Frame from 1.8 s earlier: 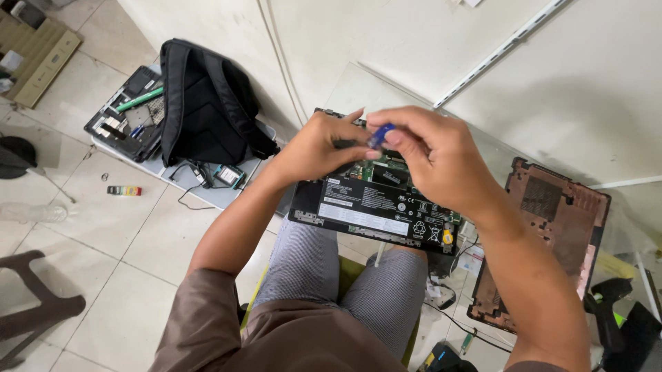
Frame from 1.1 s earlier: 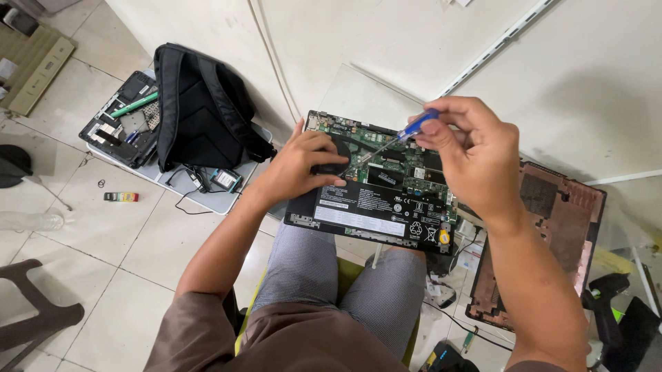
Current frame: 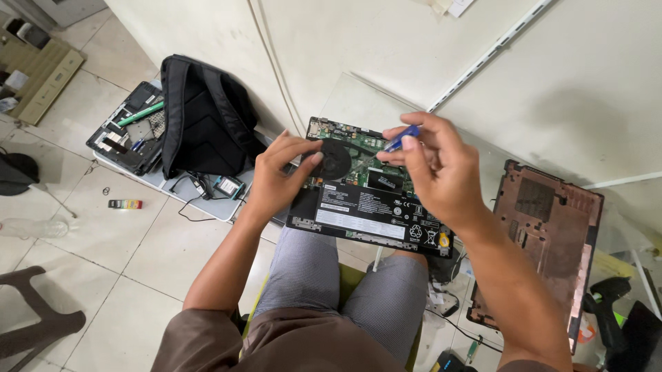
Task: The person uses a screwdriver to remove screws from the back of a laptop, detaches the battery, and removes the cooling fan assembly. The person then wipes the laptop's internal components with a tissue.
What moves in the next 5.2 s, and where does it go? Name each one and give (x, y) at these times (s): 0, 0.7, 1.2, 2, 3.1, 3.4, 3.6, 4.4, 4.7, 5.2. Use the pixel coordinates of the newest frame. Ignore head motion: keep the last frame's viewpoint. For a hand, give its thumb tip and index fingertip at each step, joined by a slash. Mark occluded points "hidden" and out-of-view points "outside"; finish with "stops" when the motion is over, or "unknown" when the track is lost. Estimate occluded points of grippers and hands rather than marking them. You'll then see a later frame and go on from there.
blue-handled screwdriver: (395, 143) (352, 150) (336, 156) (329, 162) (366, 162) (433, 192) (448, 231) (462, 287) (481, 258) (459, 267)
left hand: (320, 157)/(321, 146) (294, 175)/(296, 164) (301, 170)/(304, 152) (334, 168)/(327, 177) (325, 192)/(326, 180) (322, 185)/(316, 185) (365, 205)/(357, 200) (402, 241)/(408, 205) (344, 142)/(339, 114) (322, 119)/(320, 110)
right hand: (406, 144)/(401, 123) (367, 143)/(360, 125) (332, 154)/(338, 141) (360, 157)/(316, 160) (366, 158)/(358, 146) (473, 194)/(471, 177) (483, 252)/(486, 240) (469, 314)/(477, 311) (467, 274)/(466, 283) (446, 266)/(460, 258)

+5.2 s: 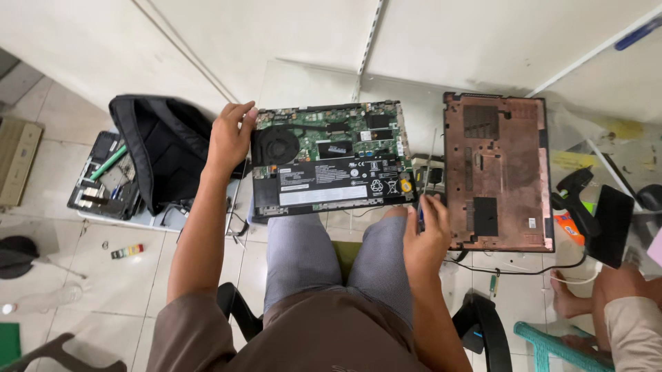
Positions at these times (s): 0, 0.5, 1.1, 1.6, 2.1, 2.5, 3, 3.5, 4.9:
open laptop with exposed motherboard: (331, 159) (329, 160) (313, 176) (349, 179) (335, 176) (331, 172) (332, 174) (338, 174) (338, 177)
flat black laptop battery: (337, 181) (338, 185) (332, 192) (381, 177) (362, 154) (334, 137) (328, 140) (332, 144) (334, 147)
left hand: (256, 110)/(253, 103) (248, 113)/(252, 113) (215, 162)/(219, 159) (288, 240)/(285, 221) (351, 267)/(331, 244) (369, 238)/(368, 245) (397, 233)/(398, 231) (401, 230)/(398, 265) (278, 140)/(275, 124)
right hand: (412, 208)/(421, 197) (355, 241)/(356, 216) (351, 227)/(363, 205) (395, 186)/(409, 170) (385, 153)/(390, 137) (369, 133)/(365, 121) (354, 131)/(344, 115) (366, 138)/(342, 119) (364, 167)/(366, 127)

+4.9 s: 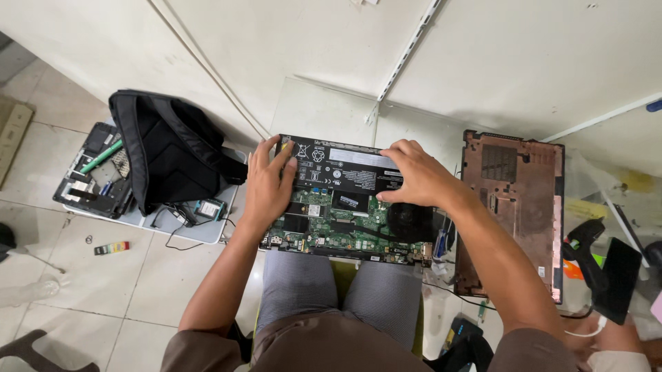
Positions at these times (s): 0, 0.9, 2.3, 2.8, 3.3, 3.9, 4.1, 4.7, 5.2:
flat black laptop battery: (346, 168) (348, 166) (347, 168) (345, 165) (350, 151) (341, 147) (340, 147) (335, 147) (334, 146)
left hand: (293, 161)/(291, 143) (275, 164)/(291, 153) (294, 161)/(290, 160) (302, 155)/(291, 149) (308, 140)/(308, 138) (298, 137)/(301, 141) (295, 134)/(299, 140) stops
right hand: (380, 199)/(385, 156) (384, 197)/(380, 152) (388, 201)/(381, 144) (385, 199)/(380, 140) (353, 190)/(371, 156) (296, 189)/(310, 197) (293, 189)/(308, 191) (298, 189)/(305, 197) (301, 189)/(309, 194)

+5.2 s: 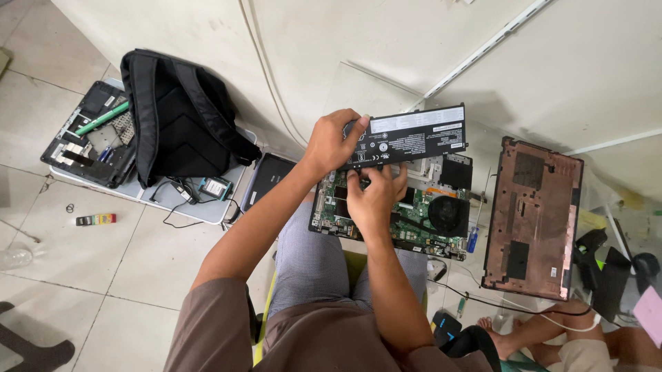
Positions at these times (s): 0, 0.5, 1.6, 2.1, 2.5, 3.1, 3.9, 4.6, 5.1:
flat black laptop battery: (401, 137) (402, 137) (416, 143) (410, 138) (409, 137) (421, 131) (464, 193) (465, 186) (432, 134)
left hand: (367, 120)/(362, 123) (366, 120)/(360, 125) (366, 122)/(362, 131) (366, 121)/(359, 129) (367, 122)/(358, 129) (368, 113)/(363, 125) (408, 236)/(396, 214) (427, 244)/(420, 227) (378, 248)/(386, 262)
right hand: (352, 176)/(358, 182) (353, 176)/(359, 182) (350, 182)/(357, 186) (350, 176)/(355, 184) (352, 175)/(355, 181) (432, 172)/(438, 160) (528, 222)/(518, 220) (525, 215)/(513, 216) (484, 151)/(476, 147)

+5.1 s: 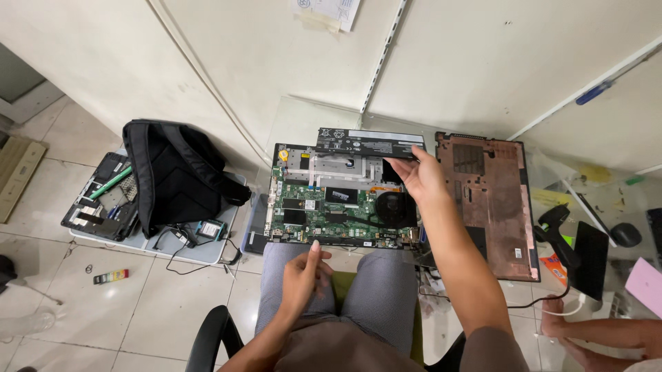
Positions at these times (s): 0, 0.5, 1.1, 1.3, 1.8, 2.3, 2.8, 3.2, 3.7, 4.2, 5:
open laptop with exposed motherboard: (343, 197) (344, 195) (341, 196) (340, 203) (329, 229) (329, 223) (325, 217) (329, 204) (333, 202) stops
flat black laptop battery: (370, 145) (378, 135) (357, 131) stops
left hand: (316, 245)/(332, 260) (319, 239)/(333, 257) (318, 241)/(336, 256) (310, 243)/(333, 259) (287, 248)/(297, 259) (304, 165)/(300, 162) (347, 160)/(340, 162) (356, 159)/(350, 157) (358, 158)/(354, 158) (400, 254)/(392, 214) (399, 265)/(403, 219)
right hand: (412, 149)/(412, 149) (407, 142)/(403, 145) (379, 154)/(389, 152) (378, 167)/(394, 164) (392, 197)/(403, 209) (363, 281)/(359, 284) (292, 268)/(286, 279) (296, 244)/(277, 254) (297, 239)/(276, 248) (295, 258)/(292, 252) (425, 240)/(426, 238)

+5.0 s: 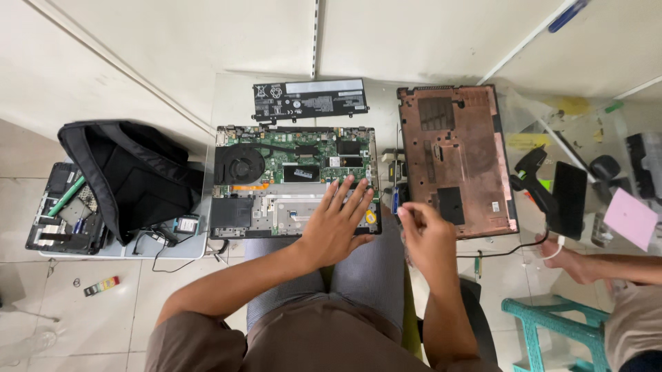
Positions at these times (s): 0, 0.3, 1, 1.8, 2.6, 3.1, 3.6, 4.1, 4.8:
blue-handled screwdriver: (396, 194) (398, 189) (420, 176) (405, 156) (362, 121) (345, 121) (343, 117) (343, 115) (343, 112)
left hand: (376, 240)/(373, 192) (370, 240)/(374, 200) (371, 239)/(370, 201) (345, 209)/(334, 182) (212, 171)/(206, 160) (207, 173)/(211, 161) (230, 181)/(211, 156) (234, 182)/(211, 156) (235, 182)/(209, 153)
right hand: (398, 212)/(400, 209) (387, 198)/(404, 194) (431, 199)/(433, 193) (431, 153)/(423, 149) (369, 110)/(371, 110) (345, 122)/(341, 112) (345, 117)/(344, 110) (343, 112)/(342, 106) (344, 110)/(342, 106)

